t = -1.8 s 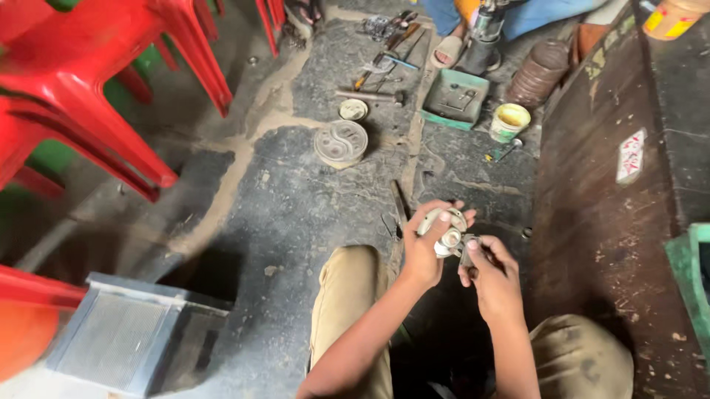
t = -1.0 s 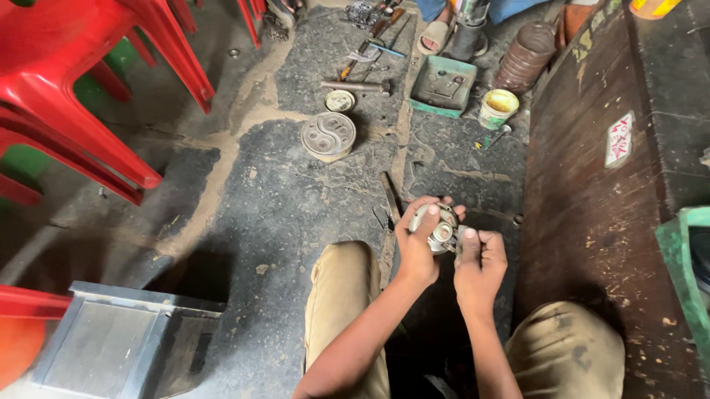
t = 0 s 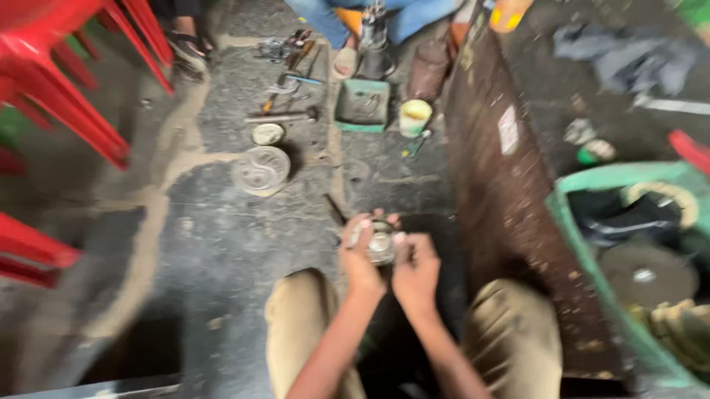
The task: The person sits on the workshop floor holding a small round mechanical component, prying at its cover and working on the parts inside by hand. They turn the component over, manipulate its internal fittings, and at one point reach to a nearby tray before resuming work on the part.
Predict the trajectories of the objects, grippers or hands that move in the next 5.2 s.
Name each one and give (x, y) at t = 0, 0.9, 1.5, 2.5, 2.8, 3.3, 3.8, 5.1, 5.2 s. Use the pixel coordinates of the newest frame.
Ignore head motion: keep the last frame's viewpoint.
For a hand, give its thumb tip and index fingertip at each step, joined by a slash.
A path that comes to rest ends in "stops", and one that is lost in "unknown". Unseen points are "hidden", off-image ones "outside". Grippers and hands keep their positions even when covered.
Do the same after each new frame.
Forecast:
small folded grey sandpaper piece: (398, 248) (398, 249) (400, 249) (406, 238) (410, 235) (400, 245) (410, 236) (397, 248) (403, 241)
left hand: (368, 223)/(367, 215) (369, 221)/(372, 214) (374, 220)/(376, 214) (376, 217)/(378, 209) (379, 219)/(381, 211) (369, 216)/(373, 211) (378, 216)/(381, 209) (368, 218)/(372, 211) (374, 221)/(376, 214)

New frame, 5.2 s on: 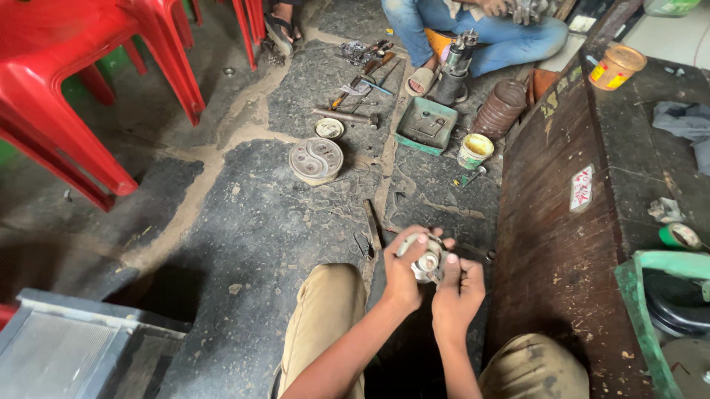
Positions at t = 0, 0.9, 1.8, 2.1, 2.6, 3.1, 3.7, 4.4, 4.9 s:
round silver horn housing: (424, 257) (408, 250) (415, 255) (415, 259) (410, 259) (411, 254) (416, 255) (425, 263) (418, 259)
small folded grey sandpaper piece: (443, 266) (428, 272) (435, 274) (433, 276) (466, 277) (444, 277) (434, 271) (446, 268) (435, 277)
left hand: (422, 237)/(425, 231) (407, 232)/(410, 227) (415, 237)/(418, 230) (415, 240)/(418, 234) (401, 237)/(410, 232) (405, 234)/(410, 227) (413, 235)/(416, 229) (425, 244)/(429, 237) (413, 239)/(419, 234)
right hand: (443, 261)/(441, 271) (435, 263)/(433, 270) (443, 264)/(442, 269) (443, 267)/(443, 273) (475, 270)/(467, 275) (451, 267)/(448, 270) (442, 266)/(443, 275) (454, 262)/(448, 272) (445, 268)/(442, 277)

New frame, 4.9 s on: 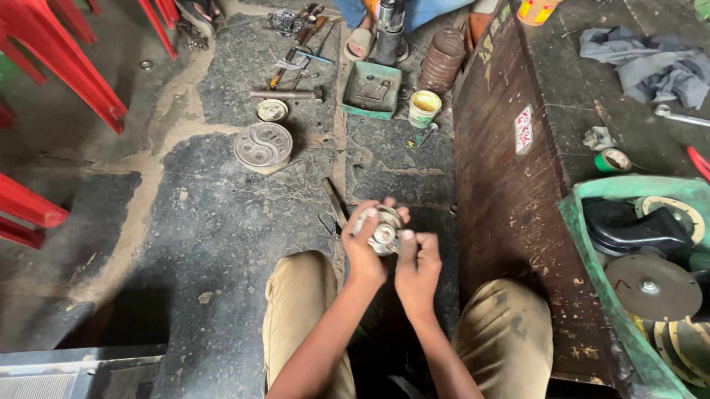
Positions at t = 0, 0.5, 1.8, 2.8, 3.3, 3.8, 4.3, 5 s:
small folded grey sandpaper piece: (401, 243) (399, 239) (399, 239) (409, 233) (396, 237) (409, 229) (398, 229) (394, 221)
left hand: (372, 211)/(378, 204) (373, 210)/(377, 204) (373, 209)/(376, 201) (382, 208)/(385, 201) (371, 202)/(375, 197) (380, 210)/(384, 204) (367, 215)/(369, 209) (366, 202)/(367, 192)
right hand: (409, 232)/(408, 241) (409, 231)/(409, 240) (408, 229)/(407, 238) (415, 226)/(412, 237) (405, 226)/(405, 234) (411, 223)/(409, 229) (405, 218)/(400, 227) (401, 211)/(397, 225)

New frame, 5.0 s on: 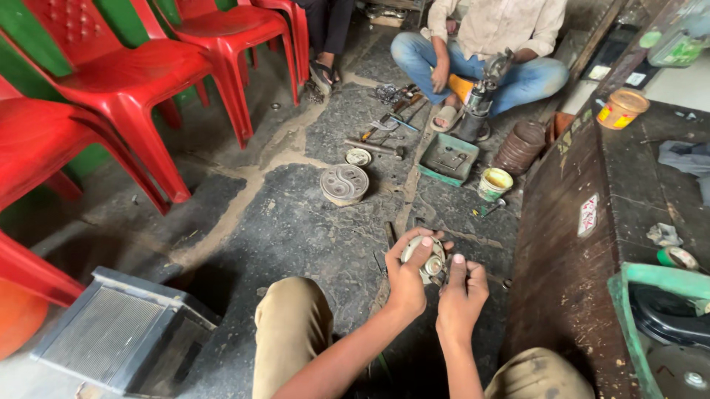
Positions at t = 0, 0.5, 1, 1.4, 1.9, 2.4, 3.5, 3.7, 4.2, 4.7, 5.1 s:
round silver horn housing: (427, 259) (443, 244) (459, 254) (464, 261) (460, 254) (459, 252) (469, 261) (460, 254) (459, 249) (471, 260) (455, 243)
small folded grey sandpaper piece: (449, 266) (464, 255) (481, 269) (486, 266) (477, 272) (480, 270) (494, 272) (477, 275) (485, 278) (502, 270) (471, 273)
left hand: (430, 238)/(432, 232) (443, 225)/(446, 220) (459, 234)/(464, 230) (469, 242)/(472, 237) (461, 235)/(465, 231) (465, 236)/(467, 232) (470, 247)/(475, 240) (458, 235)/(465, 234) (453, 230)/(459, 225) (467, 241)/(475, 238) (444, 225)/(452, 219)
right hand: (458, 258)/(451, 270) (472, 247)/(468, 257) (491, 259)/(486, 266) (492, 261)/(486, 267) (488, 263)/(482, 270) (492, 261)/(485, 268) (501, 266)/(498, 277) (486, 274)/(484, 281) (497, 272)/(494, 281) (515, 262)/(506, 274) (485, 265)/(481, 269)

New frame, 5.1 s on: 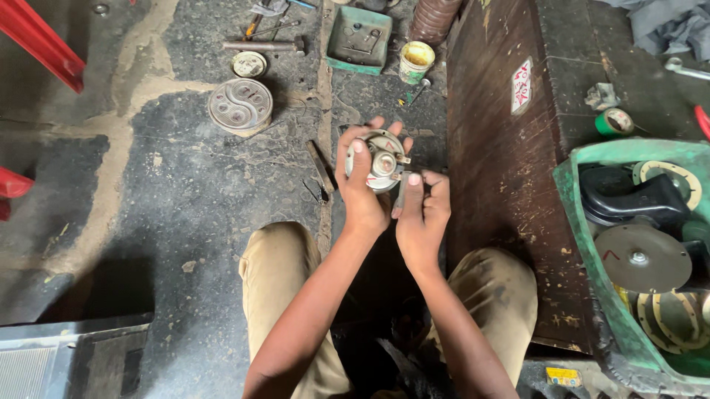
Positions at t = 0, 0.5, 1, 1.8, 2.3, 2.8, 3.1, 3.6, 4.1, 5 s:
round silver horn housing: (377, 161) (398, 168) (388, 160) (403, 174) (389, 171) (352, 154) (495, 180) outside hidden hidden
small folded grey sandpaper piece: (403, 188) (425, 179) (414, 179) (433, 173) (413, 189) (385, 176) (397, 179) (417, 186) (413, 180) (397, 175)
left hand: (359, 143)/(368, 131) (379, 153)/(386, 147) (377, 145)/(381, 141) (400, 155)/(399, 152) (389, 163)/(383, 153) (341, 144)/(342, 131) (512, 177)/(519, 154) outside outside/(695, 257) unknown
right hand: (416, 176)/(412, 180) (432, 173)/(431, 181) (427, 167)/(428, 175) (441, 169)/(436, 177) (423, 181)/(422, 185) (393, 178)/(400, 181) (426, 171)/(428, 161) (404, 161)/(406, 150) (397, 162)/(398, 153) (397, 164)/(399, 153)

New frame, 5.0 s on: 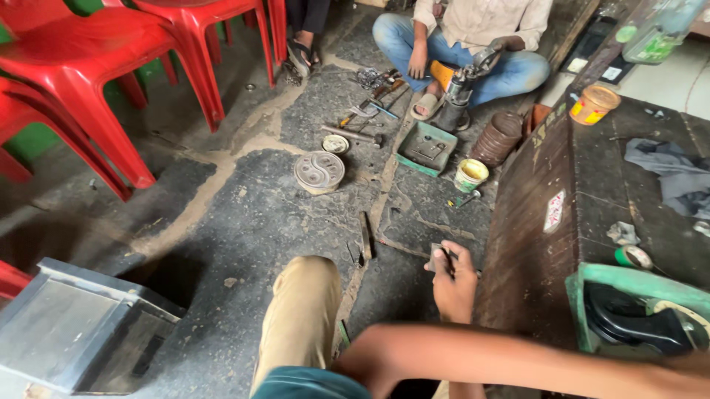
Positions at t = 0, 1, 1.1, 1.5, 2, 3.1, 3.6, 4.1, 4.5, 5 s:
round metal horn housing with copper coil: hidden (411, 244) (424, 254) (429, 273) (400, 239) (397, 242) (405, 247) stops
small folded grey sandpaper piece: (436, 258) (431, 262) (451, 258) (471, 256) (425, 264) (424, 262) (429, 250) (428, 262) stops
right hand: (438, 249)/(442, 241) (442, 261)/(440, 257) (452, 261)/(451, 258) (474, 253)/(473, 251) (435, 260)/(435, 258) (431, 253)/(429, 254) (434, 245)/(436, 252) (436, 251)/(439, 257) stops

